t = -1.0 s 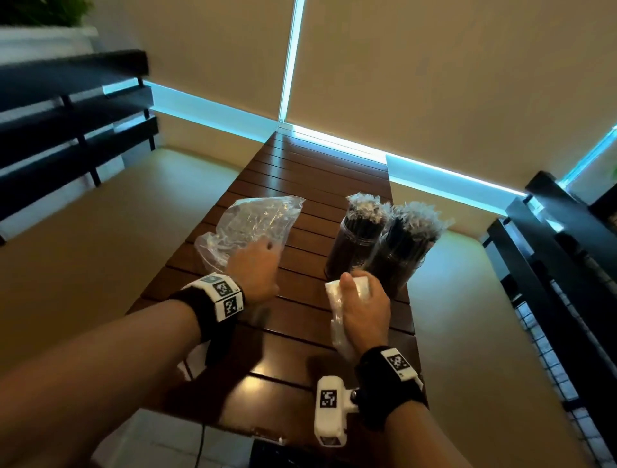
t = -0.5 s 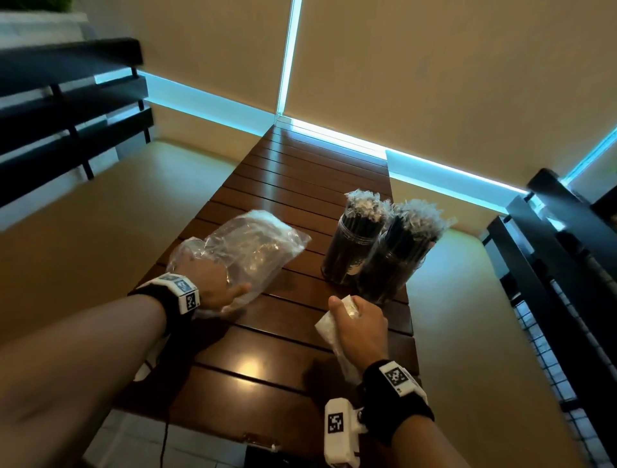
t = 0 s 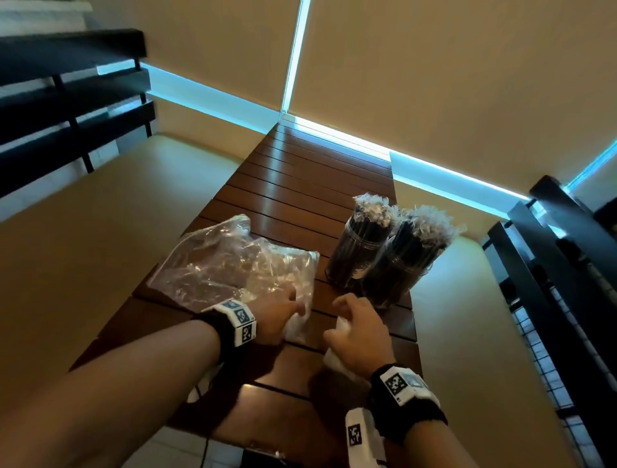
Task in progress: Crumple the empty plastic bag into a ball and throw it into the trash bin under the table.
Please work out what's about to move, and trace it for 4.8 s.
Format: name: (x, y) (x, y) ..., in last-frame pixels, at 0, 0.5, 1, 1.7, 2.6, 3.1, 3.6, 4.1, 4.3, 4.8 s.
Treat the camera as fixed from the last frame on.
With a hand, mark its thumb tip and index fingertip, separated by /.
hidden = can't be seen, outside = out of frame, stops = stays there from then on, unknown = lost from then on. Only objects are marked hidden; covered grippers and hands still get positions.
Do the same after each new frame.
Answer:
large clear plastic bag: (236, 270) (262, 321) (274, 310) (282, 295) (276, 298) (286, 298) (287, 306) (290, 301) (281, 306) (302, 271)
folded whitish plastic bag: (336, 351) (316, 406) (316, 406) (316, 406) (316, 406) (316, 406) (316, 406) (316, 406) (316, 406) (296, 337)
left hand: (290, 339)/(301, 312) (290, 246)/(282, 234) (272, 237)/(267, 210) (249, 340)/(259, 330) (239, 344)/(248, 340) (250, 348)/(260, 338) (260, 338)/(269, 323) (278, 303)/(283, 291) (264, 321)/(276, 304) (310, 250)/(306, 266)
right hand: (325, 329)/(330, 311) (276, 362)/(286, 336) (283, 393)/(288, 349) (302, 361)/(299, 353) (278, 367)/(284, 355) (289, 342)/(293, 322) (300, 336)/(302, 343) (301, 321)/(297, 317) (296, 322)/(297, 318) (302, 283)/(305, 289)

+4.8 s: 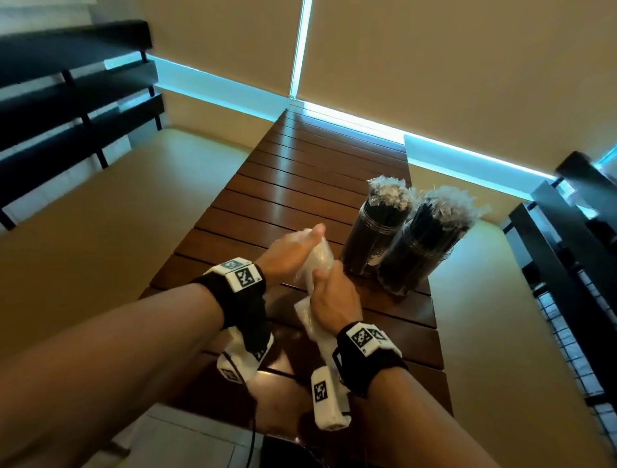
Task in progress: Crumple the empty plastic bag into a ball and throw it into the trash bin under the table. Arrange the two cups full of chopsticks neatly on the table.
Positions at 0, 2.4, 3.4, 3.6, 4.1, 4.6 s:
smaller cup of black chopsticks: (375, 228) (375, 228) (375, 228) (375, 228) (378, 226) (361, 219)
fuller cup of black chopsticks: (424, 242) (424, 242) (424, 242) (424, 242) (425, 241) (411, 231)

